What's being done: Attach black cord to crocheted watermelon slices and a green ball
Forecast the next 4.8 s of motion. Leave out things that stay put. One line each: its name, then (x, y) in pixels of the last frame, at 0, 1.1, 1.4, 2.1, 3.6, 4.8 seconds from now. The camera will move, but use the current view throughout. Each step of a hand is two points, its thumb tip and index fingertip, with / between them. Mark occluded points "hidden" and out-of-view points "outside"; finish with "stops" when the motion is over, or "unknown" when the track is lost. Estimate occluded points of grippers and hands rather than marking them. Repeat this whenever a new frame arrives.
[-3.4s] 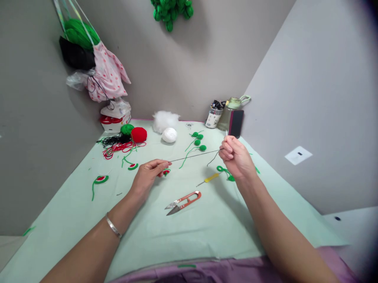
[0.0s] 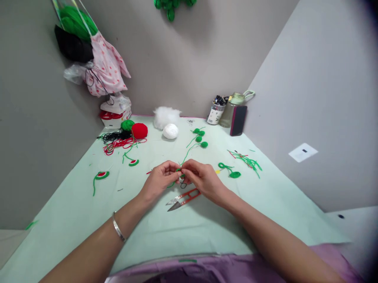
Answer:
crocheted watermelon slice: (179, 171) (182, 183) (182, 183) (181, 178) (175, 171) (174, 167)
black cord with needle: (184, 182) (209, 159) (209, 159) (210, 157) (183, 181) (178, 182)
left hand: (183, 172)/(180, 170) (185, 181)/(181, 180) (185, 180)/(181, 180) (184, 176)/(181, 176) (176, 174)/(180, 173) (168, 169)/(174, 167)
right hand: (184, 172)/(182, 174) (230, 134)/(233, 139) (236, 133)/(239, 137) (238, 134)/(240, 136) (182, 173)/(183, 176) (180, 175)/(175, 172)

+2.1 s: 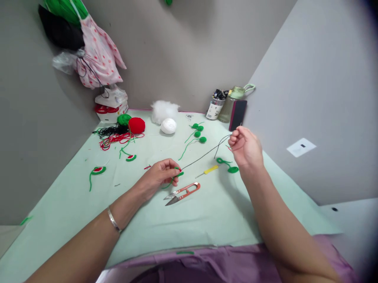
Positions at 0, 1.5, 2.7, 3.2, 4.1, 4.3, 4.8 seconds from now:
crocheted watermelon slice: (179, 173) (172, 166) (171, 161) (178, 165) (184, 172) (183, 171) (181, 169)
black cord with needle: (209, 152) (180, 176) (176, 176) (180, 177) (199, 163) (203, 161) (202, 161)
left hand: (182, 171)/(179, 171) (173, 169)/(178, 168) (165, 164)/(171, 161) (181, 167)/(180, 165) (185, 173)/(183, 172) stops
right hand: (237, 128)/(239, 131) (179, 168)/(181, 171) (178, 170)/(173, 166) (188, 156)/(187, 162) (208, 138)/(212, 143) (214, 137)/(217, 140) (212, 137)/(214, 141)

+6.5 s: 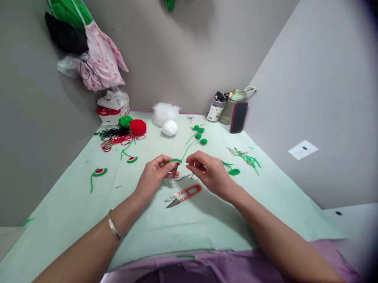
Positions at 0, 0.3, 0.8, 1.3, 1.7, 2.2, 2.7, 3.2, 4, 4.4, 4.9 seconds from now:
crocheted watermelon slice: (176, 162) (177, 164) (180, 165) (182, 166) (180, 165) (176, 169) (175, 164) (175, 163) (178, 168) (176, 164) (183, 169)
left hand: (178, 162)/(176, 164) (179, 163)/(178, 165) (179, 165)/(183, 168) (181, 165)/(184, 167) (180, 165)/(179, 164) (184, 170)/(181, 170) (176, 165)/(173, 165) (176, 163)/(173, 162) (180, 169)/(176, 169) (175, 167)/(176, 167) (183, 171)/(182, 169)
right hand: (190, 166)/(189, 166) (190, 166)/(190, 166) (189, 165)/(191, 164) (187, 166)/(188, 167) (187, 166)/(185, 165) (185, 171)/(180, 173) (190, 184)/(192, 190) (191, 166)/(189, 169) (188, 169)/(186, 175) (183, 170)/(185, 175) (185, 165)/(185, 169)

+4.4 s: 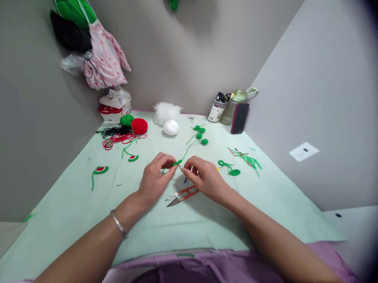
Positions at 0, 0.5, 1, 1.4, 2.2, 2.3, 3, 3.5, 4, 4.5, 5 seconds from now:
crocheted watermelon slice: (177, 164) (184, 168) (188, 173) (185, 168) (184, 164) (184, 162) (182, 162) (181, 163) (184, 160) (183, 161) (184, 165)
black cord with needle: (184, 177) (184, 181) (195, 168) (202, 163) (188, 179) (187, 176) (188, 171) stops
left hand: (176, 166)/(177, 166) (184, 171)/(183, 168) (188, 173)/(186, 172) (183, 168)/(182, 167) (183, 167)/(182, 168) (182, 166)/(181, 168) (179, 165)/(178, 167) (181, 166)/(183, 167) (177, 158)/(183, 163) (180, 164)/(180, 164) (183, 168)/(183, 169)
right hand: (184, 169)/(186, 174) (186, 165)/(186, 169) (203, 145)/(205, 149) (212, 142)/(209, 137) (187, 160)/(186, 166) (191, 158)/(185, 157) (194, 160)/(190, 164) (192, 162)/(189, 165) (192, 160)/(191, 163) (190, 162)/(190, 165) (189, 164)/(188, 165)

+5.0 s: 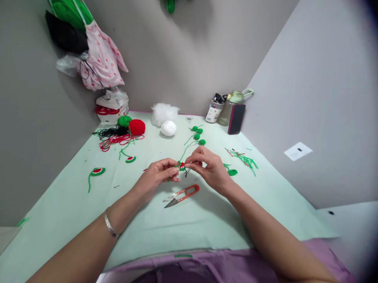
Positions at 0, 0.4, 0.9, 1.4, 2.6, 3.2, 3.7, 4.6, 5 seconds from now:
crocheted watermelon slice: (182, 166) (181, 166) (179, 166) (178, 166) (182, 168) (180, 165) (174, 163) stops
black cord with needle: (187, 172) (185, 173) (183, 174) (180, 170) (182, 175) (180, 174) (185, 163) (180, 179) (182, 179)
left hand: (180, 169)/(180, 169) (179, 167)/(180, 168) (180, 169)/(179, 170) (178, 170)/(176, 171) (164, 157)/(171, 153) (180, 166)/(178, 166) (176, 161)/(173, 162) (175, 161)/(172, 160) (176, 166)/(174, 164)
right hand: (186, 165)/(186, 166) (185, 164)/(185, 167) (185, 166)/(181, 167) (182, 183)/(173, 185) (188, 168)/(188, 170) (183, 168)/(184, 168) (192, 159)/(185, 148) (182, 171)/(182, 176) (179, 168)/(182, 173)

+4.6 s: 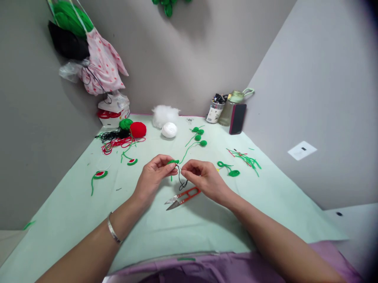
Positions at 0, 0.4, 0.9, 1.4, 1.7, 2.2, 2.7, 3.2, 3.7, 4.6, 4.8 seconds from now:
crocheted watermelon slice: (174, 163) (173, 165) (177, 168) (182, 176) (188, 177) (185, 173) (180, 169) (180, 167) (179, 166) (185, 178) (186, 178)
black cord with needle: (181, 181) (183, 181) (178, 182) (182, 187) (191, 182) (203, 160) (185, 174) (187, 172) (185, 170) (187, 182) (188, 181)
left hand: (175, 163)/(173, 162) (177, 168)/(175, 166) (174, 171)/(180, 169) (181, 177)/(186, 177) (188, 180)/(187, 177) (184, 173)/(182, 171) (182, 169)/(180, 169) (178, 166)/(179, 170) (177, 165)/(177, 169) (181, 175)/(185, 179) (183, 176)/(186, 180)
right hand: (183, 173)/(183, 178) (179, 170)/(183, 175) (181, 173)/(179, 165) (187, 170)/(187, 171) (197, 152)/(199, 157) (213, 143)/(214, 141) (186, 169)/(182, 170) (194, 160)/(189, 157) (192, 163)/(189, 167) (193, 169)/(190, 174) (193, 172)/(189, 176)

